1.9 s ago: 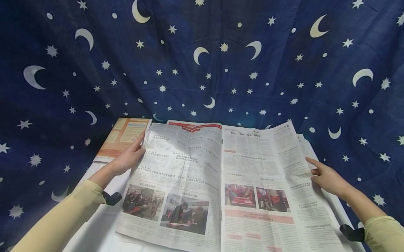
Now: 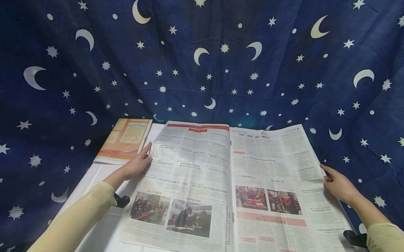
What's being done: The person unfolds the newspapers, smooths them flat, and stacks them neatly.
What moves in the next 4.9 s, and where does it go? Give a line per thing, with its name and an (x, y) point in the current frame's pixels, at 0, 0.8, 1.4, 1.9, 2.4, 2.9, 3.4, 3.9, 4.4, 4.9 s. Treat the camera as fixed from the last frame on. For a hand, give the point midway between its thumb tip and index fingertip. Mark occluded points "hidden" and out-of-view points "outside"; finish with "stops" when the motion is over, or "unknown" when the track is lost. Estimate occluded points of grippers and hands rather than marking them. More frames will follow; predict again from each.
newspaper with red header and photos: (232, 181) (236, 180) (237, 180) stops
left hand: (151, 150) (155, 154) (154, 158) (155, 159) (154, 160) (152, 161) (149, 156) (140, 149) (121, 149) (102, 154)
right hand: (328, 174) (334, 176) (334, 182) (334, 185) (333, 186) (333, 187) (325, 177) (283, 164) (237, 159) (199, 163)

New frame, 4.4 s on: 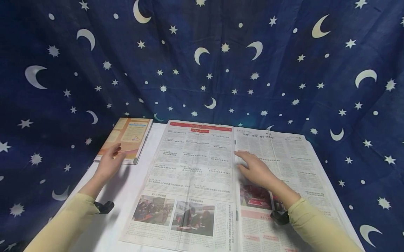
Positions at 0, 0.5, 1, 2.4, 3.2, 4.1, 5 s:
newspaper with orange advertisement: (126, 139) (126, 139) (127, 140) (128, 136) (160, 140) (194, 151) (227, 168)
left hand: (121, 148) (103, 153) (95, 157) (105, 151) (132, 154) (175, 153) (208, 169)
right hand: (237, 159) (198, 163) (173, 163) (161, 161) (177, 146) (215, 152) (249, 170)

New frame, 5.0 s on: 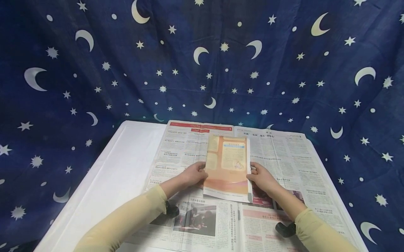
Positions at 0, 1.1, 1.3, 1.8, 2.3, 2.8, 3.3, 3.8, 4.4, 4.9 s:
newspaper with orange advertisement: (227, 167) (227, 169) (227, 169) (227, 168) (222, 163) (207, 159) (206, 162) (204, 166) stops
left hand: (209, 169) (210, 174) (211, 179) (212, 181) (212, 164) (193, 137) (180, 138) (170, 144) (168, 148) (169, 152)
right hand: (249, 170) (250, 170) (249, 170) (246, 183) (235, 174) (204, 164) (187, 169) (215, 170) (256, 163) (251, 165)

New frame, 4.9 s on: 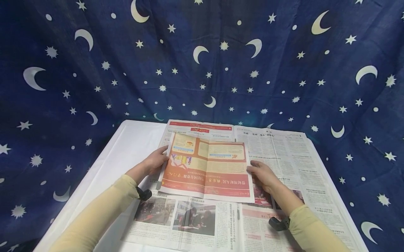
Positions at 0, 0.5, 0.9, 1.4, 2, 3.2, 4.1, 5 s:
newspaper with orange advertisement: (207, 166) (216, 172) (221, 178) (220, 177) (220, 178) (220, 174) (220, 172) (220, 170)
left hand: (168, 151) (176, 156) (181, 161) (181, 160) (179, 160) (184, 158) (183, 150) (184, 141)
right hand: (251, 165) (257, 169) (264, 174) (264, 175) (264, 174) (267, 171) (264, 153) (266, 149)

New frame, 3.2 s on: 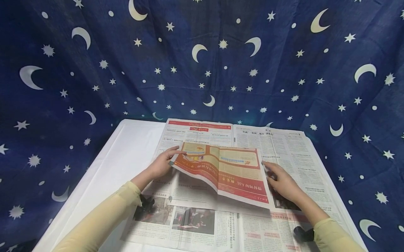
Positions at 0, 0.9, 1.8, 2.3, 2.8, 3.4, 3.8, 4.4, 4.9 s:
newspaper with orange advertisement: (219, 173) (219, 171) (220, 169) (220, 166) (221, 164) (222, 166) (222, 167) (224, 171) (224, 176)
left hand: (184, 157) (183, 149) (183, 140) (183, 138) (183, 136) (184, 134) (185, 135) (187, 146) (187, 152)
right hand: (266, 169) (263, 152) (265, 148) (266, 145) (267, 145) (267, 145) (266, 145) (265, 146) (264, 153)

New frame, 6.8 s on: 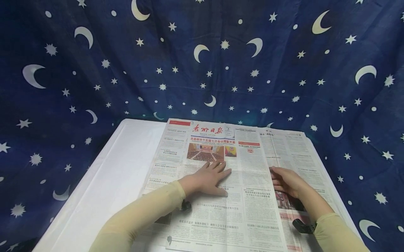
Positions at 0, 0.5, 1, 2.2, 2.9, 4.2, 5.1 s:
right hand: (272, 170) (271, 167) (261, 163) (248, 168) (253, 157) (235, 153) (257, 150)

